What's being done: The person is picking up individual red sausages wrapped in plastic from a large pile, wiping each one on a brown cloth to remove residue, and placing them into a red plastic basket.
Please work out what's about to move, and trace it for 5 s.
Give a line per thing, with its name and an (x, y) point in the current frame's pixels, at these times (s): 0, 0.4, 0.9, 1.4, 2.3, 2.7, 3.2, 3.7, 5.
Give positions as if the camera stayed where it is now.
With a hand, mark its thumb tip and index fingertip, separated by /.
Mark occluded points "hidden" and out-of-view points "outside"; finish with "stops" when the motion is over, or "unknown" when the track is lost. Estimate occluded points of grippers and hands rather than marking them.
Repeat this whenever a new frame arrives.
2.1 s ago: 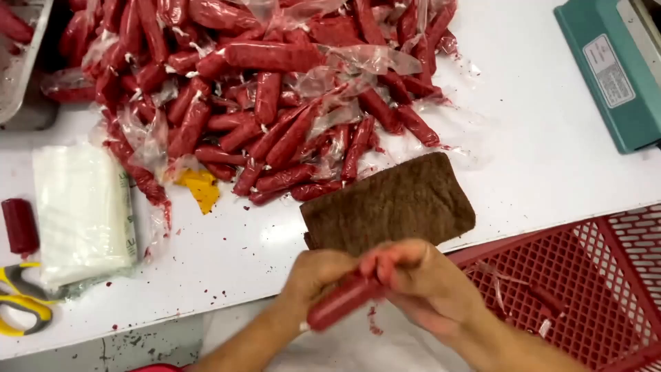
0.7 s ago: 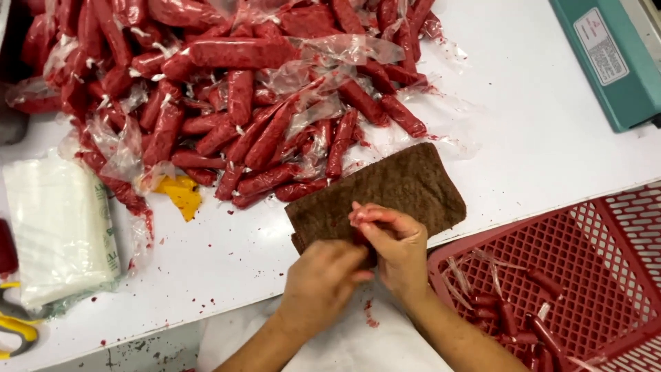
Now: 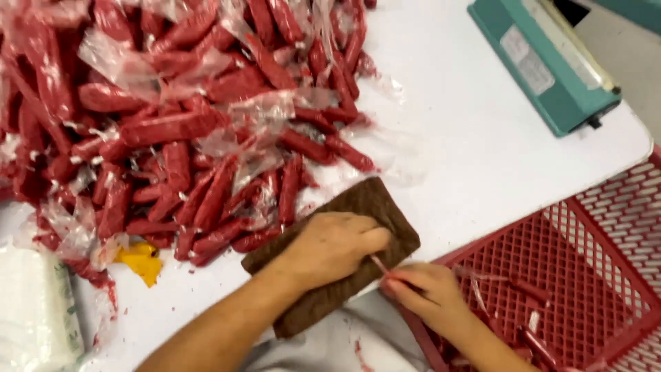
red sausage in plastic wrap: (349, 153) (356, 133) (362, 220) (323, 279) (273, 258) (247, 294) (203, 355) (191, 294) (268, 337)
left hand: (368, 249)/(375, 246) (397, 158)/(403, 155) (349, 152)/(362, 165) (287, 126)/(302, 149) (246, 202)/(262, 219) (169, 231)/(222, 238) (119, 213)/(146, 243) (142, 227)/(171, 252) (271, 312)/(285, 299)
right hand: (388, 283)/(384, 280) (440, 218)/(430, 190) (370, 211)/(358, 220) (327, 236)/(335, 245) (296, 244)/(294, 247) (292, 263)/(281, 252) (233, 328)/(225, 310) (244, 267)/(226, 274) (295, 304)/(289, 292)

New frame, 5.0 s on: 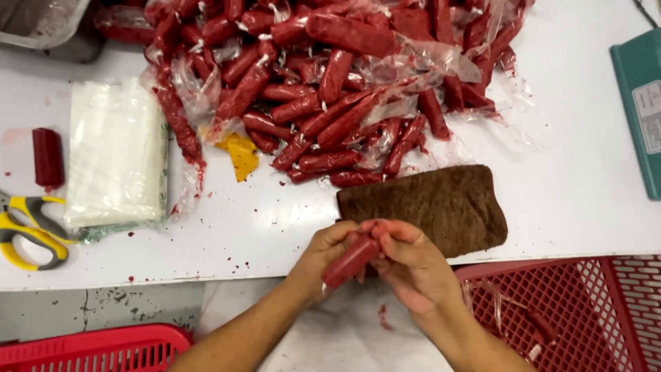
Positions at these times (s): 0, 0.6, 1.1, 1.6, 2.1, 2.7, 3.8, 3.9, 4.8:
red sausage in plastic wrap: (350, 261) (389, 238) (409, 234) (414, 216) (463, 284) hidden hidden hidden hidden
red sausage in plastic wrap: (405, 145) (405, 145) (405, 145) (405, 145) (405, 145) (399, 226) (397, 221) (375, 230) (370, 205)
left hand: (354, 241)/(368, 235) (398, 210)/(384, 222) (420, 248)/(400, 232) (408, 215)/(420, 210) (466, 182)/(447, 190) (400, 234)/(402, 201) (320, 255)/(328, 240) (342, 280)/(350, 293) (400, 234)/(402, 252)
right hand: (383, 243)/(378, 230) (400, 242)/(407, 241) (414, 241)/(401, 235) (405, 218)/(419, 208) (460, 246)/(450, 262) (457, 177)/(426, 185) (370, 260)/(366, 248) (352, 279)/(342, 267) (402, 216)/(404, 209)

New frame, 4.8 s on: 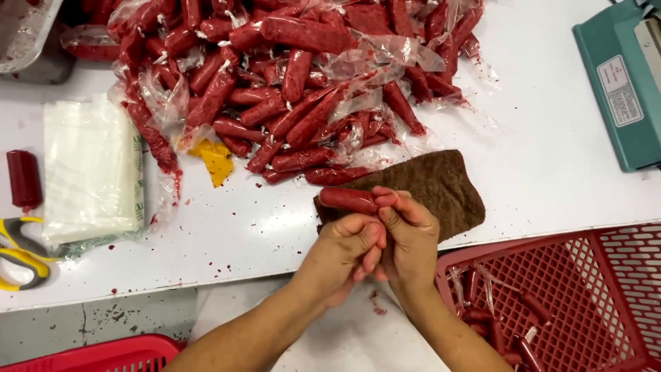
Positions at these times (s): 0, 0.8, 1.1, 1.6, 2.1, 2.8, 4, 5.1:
red sausage in plastic wrap: (348, 199) (378, 236) (379, 241) (363, 223) (396, 253) hidden hidden hidden
red sausage in plastic wrap: (404, 110) (404, 110) (404, 110) (404, 110) (404, 110) (451, 148) (362, 225) hidden
left hand: (380, 226)/(383, 243) (385, 269)/(373, 229) (382, 247)/(367, 232) (361, 234)/(359, 210) (377, 256)/(384, 255) (451, 153)/(448, 162) (377, 233)/(351, 241) (228, 243)/(245, 202)
right hand: (380, 208)/(382, 201) (375, 238)/(371, 245) (385, 249)/(367, 233) (356, 224)/(381, 211) (385, 254)/(398, 265) (454, 215)/(461, 164) (387, 222)/(391, 219) (371, 13)/(358, 81)

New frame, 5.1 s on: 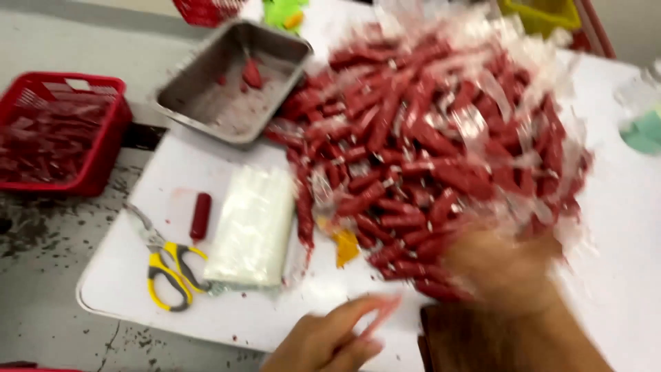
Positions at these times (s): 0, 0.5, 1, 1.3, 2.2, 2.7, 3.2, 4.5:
red sausage in plastic wrap: hidden hidden hidden (458, 361) (432, 345) (490, 371) (493, 362) hidden
left hand: (374, 341)/(383, 304) (317, 283)/(334, 287) (435, 318)/(437, 323) (374, 328)/(393, 329) outside (489, 366)/outside outside/(481, 363) (429, 256)/(433, 228)
right hand: (553, 212)/(526, 249) (286, 180)/(269, 183) (438, 333)/(427, 347) outside/(456, 369) (469, 360)/(474, 356) outside outside/(484, 365) unknown

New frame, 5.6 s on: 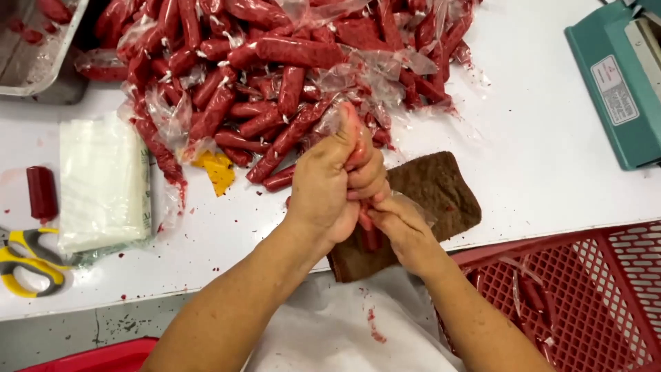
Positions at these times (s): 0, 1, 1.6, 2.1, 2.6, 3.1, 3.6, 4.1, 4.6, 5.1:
red sausage in plastic wrap: (368, 227) (350, 235) (357, 229) (358, 201) (339, 219) (365, 234) (362, 337) (331, 211) (371, 247) (376, 241)
left hand: (340, 105)/(345, 167) (323, 265)/(342, 287) (336, 309)/(334, 267) (338, 162)/(340, 165) (298, 205)/(308, 192) (352, 287)/(352, 309) (349, 300)/(359, 299) (365, 231)/(362, 252) (380, 263)/(372, 254) (390, 261)/(363, 249)
right hand: (366, 216)/(357, 227) (340, 282)/(333, 273) (345, 267)/(337, 264) (362, 206)/(365, 218) (361, 184)/(350, 193) (356, 284)/(345, 279) (389, 292)/(389, 319) (358, 212)/(357, 209) (384, 242)/(369, 249) (396, 256)/(368, 249)

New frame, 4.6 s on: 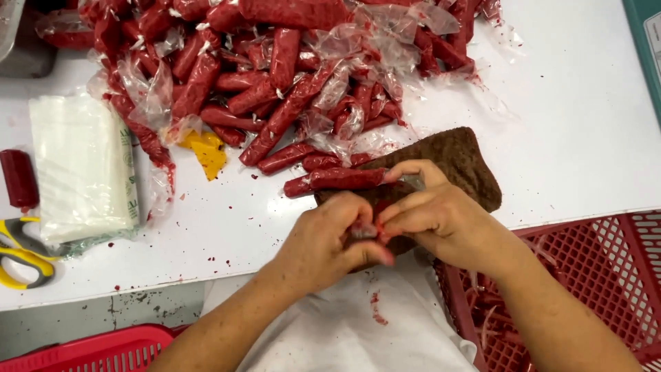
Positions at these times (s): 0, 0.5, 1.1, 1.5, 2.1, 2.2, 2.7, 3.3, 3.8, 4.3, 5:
red sausage in plastic wrap: (378, 229) (385, 222) (393, 208) (384, 208) (371, 281) (400, 243) hidden hidden hidden hidden hidden
red sausage in plastic wrap: (348, 179) (348, 179) (348, 179) (348, 179) (348, 179) (348, 179) (392, 171) hidden hidden (371, 209) (354, 279)
left hand: (388, 250)/(380, 239) (399, 246)/(369, 233) (393, 214)/(389, 186) (331, 215)/(322, 181) (361, 265)/(358, 266) (363, 234)/(369, 239) (426, 167)/(429, 171) (471, 122)/(470, 140) (439, 176)/(430, 184) (344, 253)/(362, 276) (364, 250)/(373, 252)
right hand: (393, 226)/(376, 235) (406, 242)/(375, 233) (375, 216)/(401, 193) (387, 206)/(376, 195) (389, 262)/(376, 247) (401, 262)/(390, 261) (468, 259)/(460, 223) (412, 186)/(399, 190) (406, 187)/(377, 181) (353, 261)/(344, 251) (388, 251)/(386, 243)

